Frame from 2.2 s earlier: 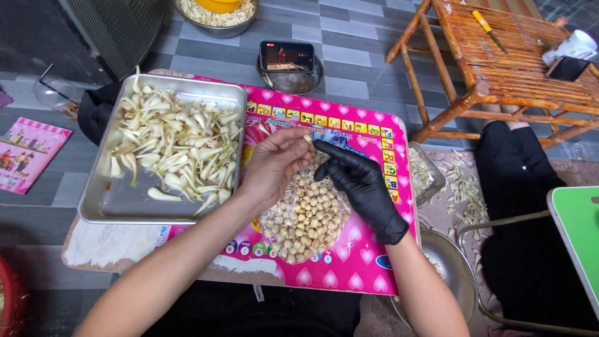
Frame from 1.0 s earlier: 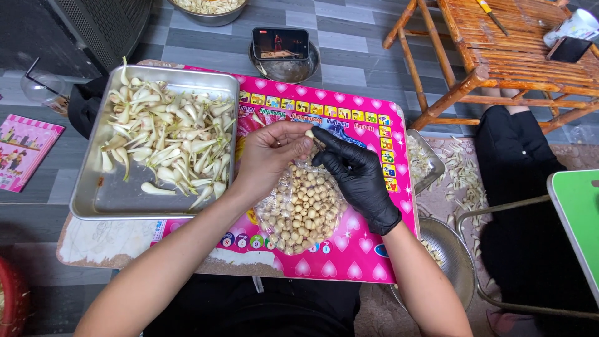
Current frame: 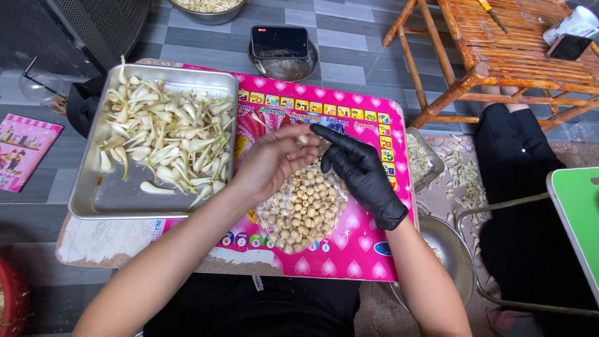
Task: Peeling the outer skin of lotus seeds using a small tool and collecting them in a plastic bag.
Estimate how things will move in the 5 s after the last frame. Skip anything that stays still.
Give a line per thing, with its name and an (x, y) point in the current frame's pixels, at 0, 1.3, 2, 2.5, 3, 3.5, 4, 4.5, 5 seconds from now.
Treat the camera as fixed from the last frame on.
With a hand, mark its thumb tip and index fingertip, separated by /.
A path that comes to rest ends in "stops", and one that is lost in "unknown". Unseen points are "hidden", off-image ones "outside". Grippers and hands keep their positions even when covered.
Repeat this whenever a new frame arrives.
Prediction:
small yellow-handled knife: hidden hidden hidden hidden hidden hidden (303, 160) (381, 186) (353, 152)
lotus seed: hidden (320, 150) (307, 132) (306, 133) (305, 134) (283, 139) hidden hidden hidden
left hand: (298, 145)/(312, 127) (323, 160)/(324, 142) (309, 140)/(307, 123) (312, 142)/(310, 126) (307, 146)/(311, 124) (279, 114)/(287, 112) (293, 133)/(302, 129) (300, 162)/(296, 162) (289, 169)/(289, 165)
right hand: (331, 144)/(319, 124) (324, 142)/(325, 156) (322, 155)/(319, 124) (325, 152)/(319, 134) (329, 148)/(321, 128) (311, 157)/(310, 139) (297, 171)/(295, 156) (331, 167)/(330, 163) (336, 149)/(344, 150)

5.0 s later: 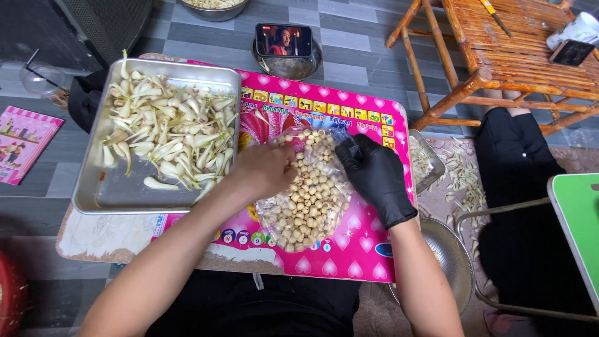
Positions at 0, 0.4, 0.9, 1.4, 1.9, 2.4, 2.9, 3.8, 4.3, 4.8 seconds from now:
small yellow-handled knife: (356, 152) (347, 147) (336, 140) hidden hidden hidden hidden hidden (344, 184) hidden
handful of split lotus seeds: hidden hidden hidden hidden hidden hidden (284, 144) (285, 150) (269, 147) (277, 152)
left hand: (292, 167)/(291, 164) (294, 170)/(290, 167) (304, 139)/(321, 128) (309, 140)/(316, 124) (312, 139)/(314, 120) (314, 142)/(310, 129) (317, 145)/(313, 129) (291, 131)/(305, 123) (263, 108)/(277, 126) (312, 140)/(308, 154)
right hand: (339, 148)/(347, 150) (340, 146)/(327, 127) (335, 152)/(337, 128) (329, 159)/(320, 129) (329, 153)/(323, 126) (331, 151)/(325, 127) (333, 152)/(327, 129) (335, 142)/(327, 124) (299, 163)/(292, 157) (328, 146)/(325, 135)

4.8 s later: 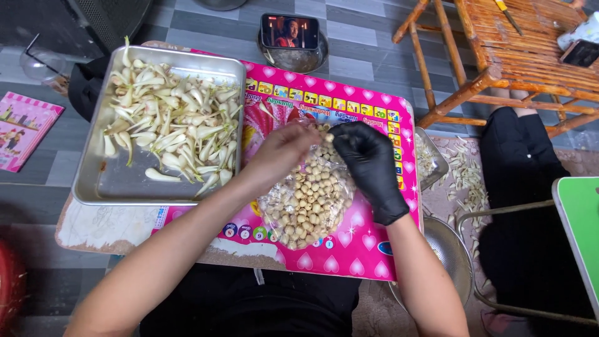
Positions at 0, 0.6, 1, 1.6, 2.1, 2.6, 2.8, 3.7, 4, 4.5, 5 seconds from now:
small yellow-handled knife: hidden hidden hidden hidden hidden hidden hidden (350, 190) (354, 187) (357, 182) (339, 137)
lotus seed: (328, 138) (318, 131) (317, 124) (319, 125) (320, 126) (319, 130) (318, 131) (314, 131) (312, 133) hidden hidden
handful of split lotus seeds: (283, 146) (292, 153) hidden hidden hidden hidden hidden hidden hidden (297, 150) (292, 148)
left hand: (319, 134)/(315, 149) (313, 133)/(327, 131) (313, 130)/(323, 121) (316, 132)/(328, 129) (317, 131)/(327, 128) (318, 136)/(325, 123) (326, 141)/(323, 123) (311, 137)/(316, 124) (304, 138)/(321, 133) (302, 132)/(322, 129) (298, 137)/(311, 123)
right hand: (335, 141)/(333, 130) (341, 139)/(335, 115) (333, 149)/(325, 114) (334, 148)/(329, 119) (335, 151)/(329, 119) (336, 152)/(329, 126) (337, 152)/(330, 127) (332, 156)/(324, 127) (336, 150)/(328, 120) (343, 148)/(333, 119) (342, 143)/(332, 121)

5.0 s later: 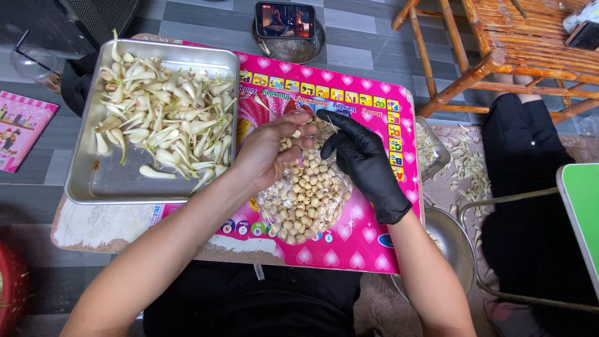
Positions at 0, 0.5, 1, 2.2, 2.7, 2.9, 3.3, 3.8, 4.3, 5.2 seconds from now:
small yellow-handled knife: (335, 130) (351, 154) (366, 175) hidden hidden hidden hidden hidden hidden hidden
handful of split lotus seeds: (286, 142) (272, 128) hidden hidden hidden hidden hidden (291, 133) (293, 136) (295, 142)
left hand: (293, 131)/(306, 116) (266, 103)/(285, 112) (279, 100)/(293, 125) (313, 164)/(313, 164) (311, 115)/(305, 131) (311, 116)/(309, 129) (311, 122)/(312, 129) (324, 132)/(321, 128) (323, 135)/(320, 128) (317, 140)/(316, 130)
right hand: (338, 136)/(327, 114) (336, 147)/(337, 143) (315, 154)/(316, 150) (335, 136)/(332, 130) (339, 145)/(321, 113) (335, 150)/(322, 111) (334, 149)/(326, 115) (335, 146)/(327, 115) (333, 144)/(323, 117) (334, 145)/(324, 120)

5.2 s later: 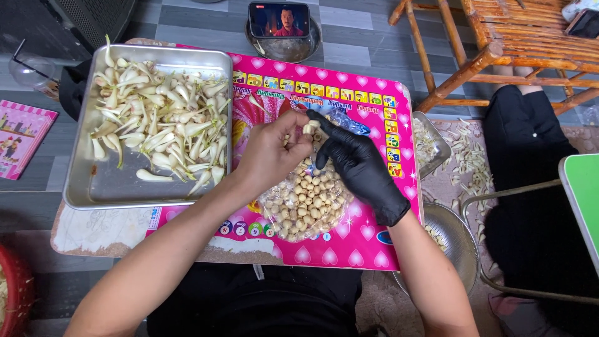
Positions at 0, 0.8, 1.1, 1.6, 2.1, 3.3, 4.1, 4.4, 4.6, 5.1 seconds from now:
lotus seed: (310, 127) (289, 121) hidden hidden hidden hidden hidden hidden hidden hidden
lotus seed: hidden hidden hidden (325, 144) (322, 136) (316, 129) (316, 132) (317, 131) (315, 130) (308, 128)
handful of split lotus seeds: (287, 140) (279, 141) (265, 133) hidden hidden (280, 136) (281, 140) (283, 140) (282, 137) hidden
left hand: (309, 138)/(308, 128) (287, 123)/(301, 124) (261, 110)/(280, 108) (310, 138)/(320, 149) (318, 138)/(326, 138) (320, 135)/(315, 125) (310, 138)/(309, 129) (309, 140)/(308, 130) (312, 140)/(311, 130) (304, 137)/(316, 127)
right hand: (327, 143)/(316, 117) (334, 142)/(314, 120) (303, 183)/(302, 173) (327, 145)/(325, 135) (326, 136)/(323, 115) (330, 141)/(321, 113) (330, 139)/(320, 115) (330, 138)/(322, 115) (331, 138)/(322, 114) (340, 137)/(326, 113)

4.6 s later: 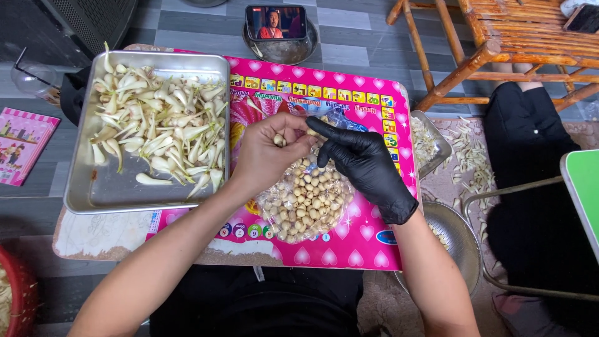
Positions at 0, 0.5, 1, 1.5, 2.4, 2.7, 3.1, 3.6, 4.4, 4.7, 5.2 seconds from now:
small yellow-handled knife: hidden (358, 184) (377, 179) (366, 178) (371, 169) (395, 168) hidden hidden hidden hidden hidden
clear plastic bag of lotus seeds: (304, 190) (304, 190) (304, 190) (296, 184) (291, 183) (299, 179) (302, 190) stops
lotus seed: hidden hidden hidden hidden hidden (297, 134) (293, 124) (291, 122) (296, 124) stops
left hand: (308, 141)/(307, 132) (300, 139)/(312, 128) (275, 98)/(277, 133) (524, 266)/(500, 266) (276, 139)/(281, 135) (293, 141)/(297, 132) (286, 125)/(301, 115) (284, 118)/(291, 117) (292, 126)/(294, 118) (299, 137)/(295, 121) (295, 143)/(297, 123)
right hand: (327, 139)/(318, 116) (336, 138)/(322, 115) (317, 154)/(311, 142) (320, 144)/(318, 133) (320, 143)/(321, 129) (343, 146)/(337, 129) (329, 108)/(310, 116) (299, 141)/(293, 110) (307, 134)/(301, 112) (313, 138)/(306, 118) (321, 137)/(313, 119)

